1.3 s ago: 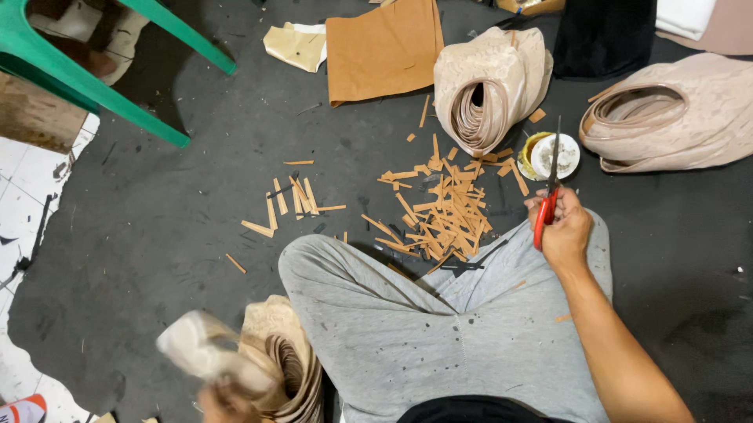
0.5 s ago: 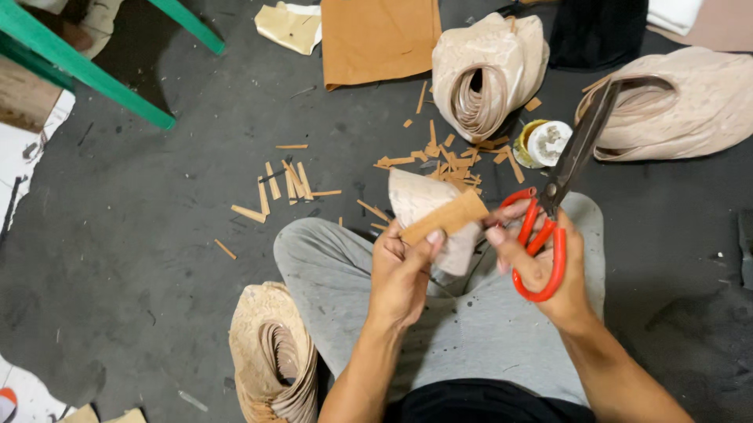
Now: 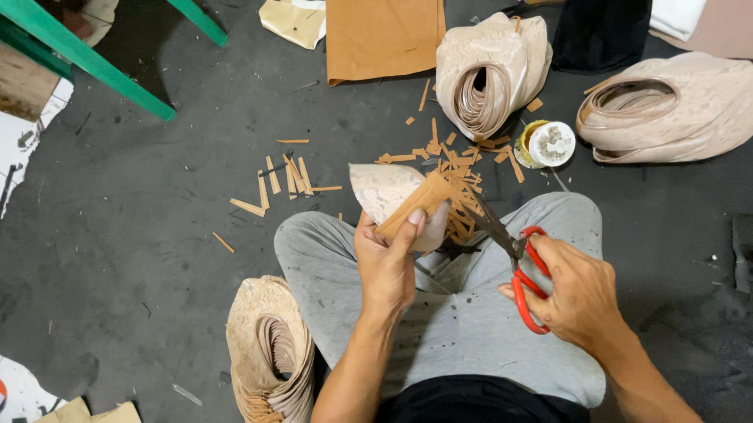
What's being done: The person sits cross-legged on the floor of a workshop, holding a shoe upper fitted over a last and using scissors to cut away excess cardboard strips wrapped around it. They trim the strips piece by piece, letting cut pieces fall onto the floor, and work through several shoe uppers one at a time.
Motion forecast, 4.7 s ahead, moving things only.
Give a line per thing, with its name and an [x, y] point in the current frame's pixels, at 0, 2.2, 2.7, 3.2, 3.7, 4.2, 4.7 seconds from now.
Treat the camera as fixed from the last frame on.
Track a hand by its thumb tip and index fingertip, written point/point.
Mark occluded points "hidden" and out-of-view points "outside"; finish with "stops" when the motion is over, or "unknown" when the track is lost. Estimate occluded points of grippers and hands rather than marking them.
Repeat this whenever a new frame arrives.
red-handled scissors: [515, 248] [641, 235] [626, 229] [608, 202] [545, 198] [524, 226] [510, 222]
beige shoe upper with tan strip: [400, 204] [517, 235] [511, 230] [498, 214] [438, 203] [417, 188] [420, 200]
right hand: [501, 289]/[531, 245] [558, 266]/[592, 244] [549, 262]/[580, 241] [535, 240]/[566, 218] [516, 234]/[530, 209] [509, 267]/[547, 229] [503, 259]/[540, 228]

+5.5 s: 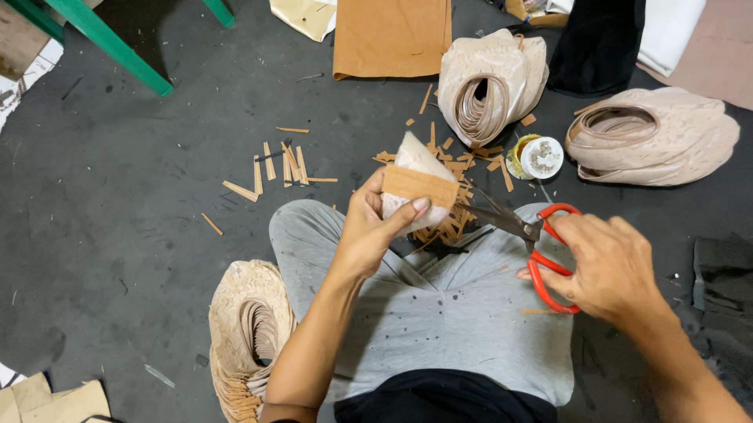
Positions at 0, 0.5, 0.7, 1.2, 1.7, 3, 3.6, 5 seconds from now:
red-handled scissors: [528, 231] [523, 235] [528, 232] [514, 235] [516, 238] [548, 191] [500, 212] [510, 239]
beige shoe upper with tan strip: [419, 183] [425, 193] [422, 178] [438, 199] [435, 195] [460, 203] [421, 235] [432, 213]
left hand: [424, 204]/[419, 173] [422, 205]/[425, 186] [420, 207]/[422, 187] [440, 221]/[445, 202] [441, 220]/[446, 202] [450, 228]/[455, 207] [444, 241]/[437, 231] [423, 216]/[414, 197]
right hand: [519, 277]/[553, 231] [518, 279]/[550, 233] [523, 277]/[552, 231] [513, 276]/[543, 231] [511, 277]/[548, 241] [500, 229]/[511, 217] [484, 245]/[505, 220] [512, 274]/[545, 241]

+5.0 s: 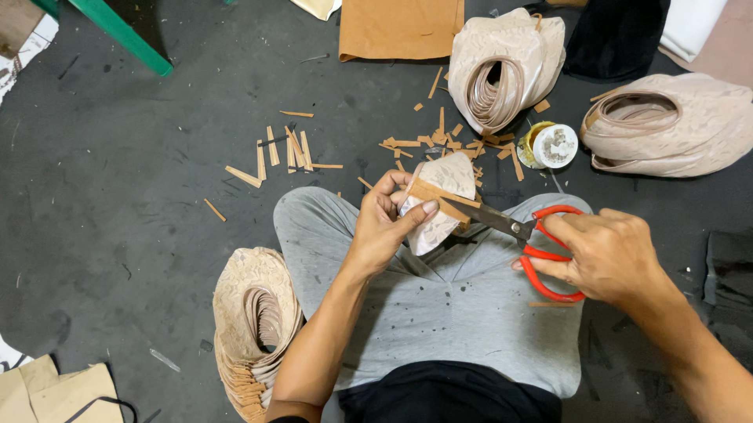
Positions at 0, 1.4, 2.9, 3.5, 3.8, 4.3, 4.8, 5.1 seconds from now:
red-handled scissors: [520, 230] [545, 180] [482, 201] [488, 200] [488, 200] [493, 199] [369, 274] [377, 246]
beige shoe upper with tan strip: [441, 202] [438, 197] [363, 77] stops
beige shoe upper with tan strip: hidden hidden [249, 309] [256, 302] [238, 313] [260, 304] [281, 273] [310, 254]
beige shoe upper with tan strip: hidden hidden hidden hidden hidden [171, 319] [278, 313] [303, 334]
left hand: [431, 205]/[422, 185] [426, 174]/[429, 172] [278, 317]/[274, 318] [251, 305]/[256, 304] [280, 306]/[275, 303] [243, 312]/[199, 322] [294, 308]/[257, 288] [254, 341]/[255, 302]
right hand: [521, 265]/[556, 232] [528, 200]/[531, 202] [476, 216]/[487, 210] [479, 217]/[492, 213] [479, 217]/[493, 210] [484, 217]/[496, 211] [349, 340]/[367, 292] [364, 276]/[372, 256]

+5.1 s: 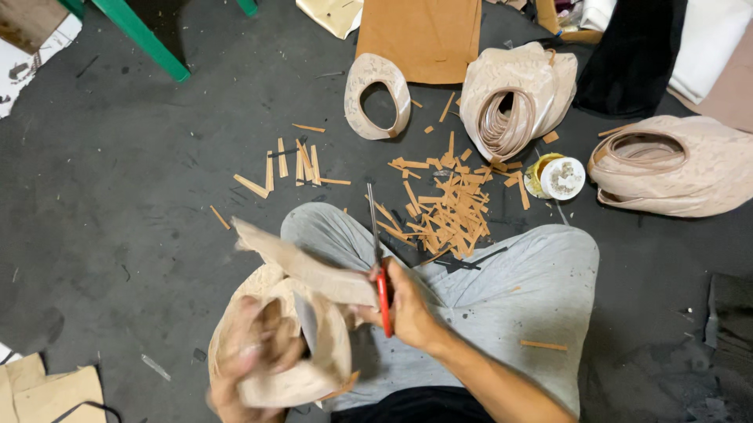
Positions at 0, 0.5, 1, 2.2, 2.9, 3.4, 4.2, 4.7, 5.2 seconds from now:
red-handled scissors: [379, 264] [514, 203] [585, 221] [513, 250] [523, 251] [513, 246] [542, 247] [532, 252] [527, 250]
beige shoe upper with tan strip: [312, 268] [437, 176] [520, 176] [431, 220] [427, 215] [425, 216] [450, 200] [453, 212] [457, 221]
beige shoe upper with tan strip: [300, 350] [241, 273] [380, 189] [393, 190] stops
left hand: [251, 355]/[254, 314] [211, 309]/[211, 238] [419, 180]/[392, 153] [445, 227]/[433, 201] [443, 224]/[430, 194] [449, 224]/[435, 196] [446, 227]/[449, 188] [454, 231]/[460, 207] [469, 245]/[475, 227]
right hand: [364, 293]/[374, 273] [459, 237]/[464, 221] [517, 237]/[522, 226] [498, 284]/[545, 261] [506, 287]/[549, 256] [500, 284]/[544, 262] [534, 289]/[570, 236] [532, 291]/[569, 252] [527, 290]/[564, 250]

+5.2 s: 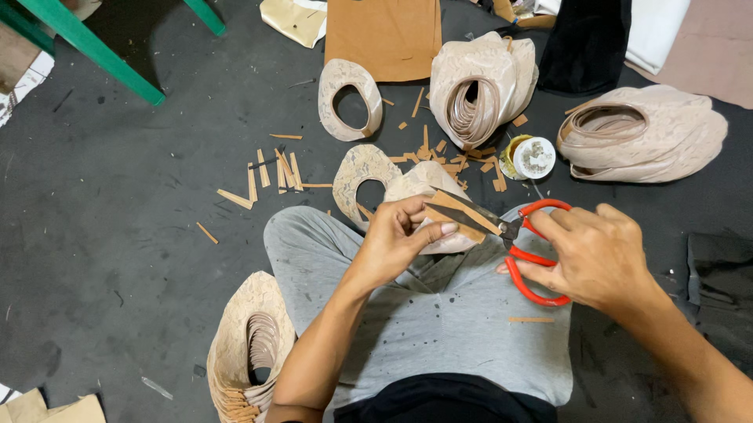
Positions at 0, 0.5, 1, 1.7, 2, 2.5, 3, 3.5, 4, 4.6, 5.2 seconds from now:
red-handled scissors: [507, 230] [524, 218] [491, 212] [523, 227] [519, 228] [514, 235] [505, 231] [505, 234] [504, 228] [520, 200] [513, 218]
beige shoe upper with tan strip: [435, 209] [441, 206] [456, 250] [415, 213] [425, 217] [427, 219] [446, 222] [445, 226] [445, 221] [436, 213] [401, 158]
left hand: [449, 231]/[453, 213] [446, 225]/[447, 205] [433, 247]/[419, 204] [413, 208]/[410, 195] [422, 218]/[421, 198] [428, 220]/[424, 207] [433, 223]/[443, 209] [433, 221]/[444, 210] [434, 224]/[442, 216] [424, 218]/[429, 198] [423, 225]/[417, 200]
right hand: [511, 269]/[541, 226] [508, 247]/[536, 234] [488, 251]/[487, 230] [516, 269]/[539, 227] [521, 266]/[549, 218] [520, 273]/[548, 229] [510, 273]/[543, 229] [512, 273]/[536, 230] [518, 267]/[538, 223] [482, 229]/[500, 219] [503, 239]/[501, 248]

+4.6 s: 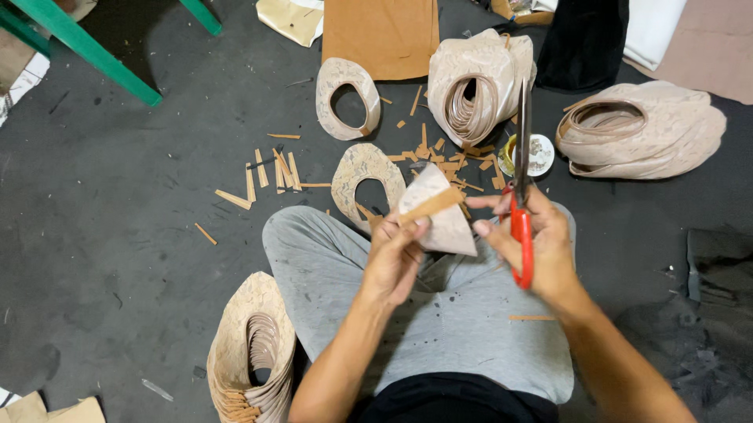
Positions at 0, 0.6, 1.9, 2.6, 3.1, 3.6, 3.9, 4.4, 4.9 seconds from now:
red-handled scissors: [519, 197] [512, 216] [521, 182] [507, 201] [505, 200] [498, 194] [486, 215] [487, 235] [489, 237]
beige shoe upper with tan strip: [435, 211] [398, 156] [473, 180] [345, 95] stops
beige shoe upper with tan strip: [367, 184] [367, 184] [367, 184] [367, 184] [365, 176] [373, 166] [369, 206] [391, 210] [388, 212]
left hand: [423, 217]/[428, 197] [422, 223]/[416, 198] [441, 245]/[441, 220] [368, 126]/[367, 119] [400, 170]/[375, 159] [378, 192]/[379, 186] [375, 205]/[379, 190] [413, 222]/[401, 194] [414, 225]/[398, 195]
right hand: [482, 227]/[499, 217] [502, 237]/[500, 246] [488, 217]/[498, 198] [480, 215]/[491, 211] [479, 216]/[491, 209] [475, 212]/[485, 212] [478, 249]/[490, 241] [477, 272]/[510, 236] [486, 273]/[518, 246]

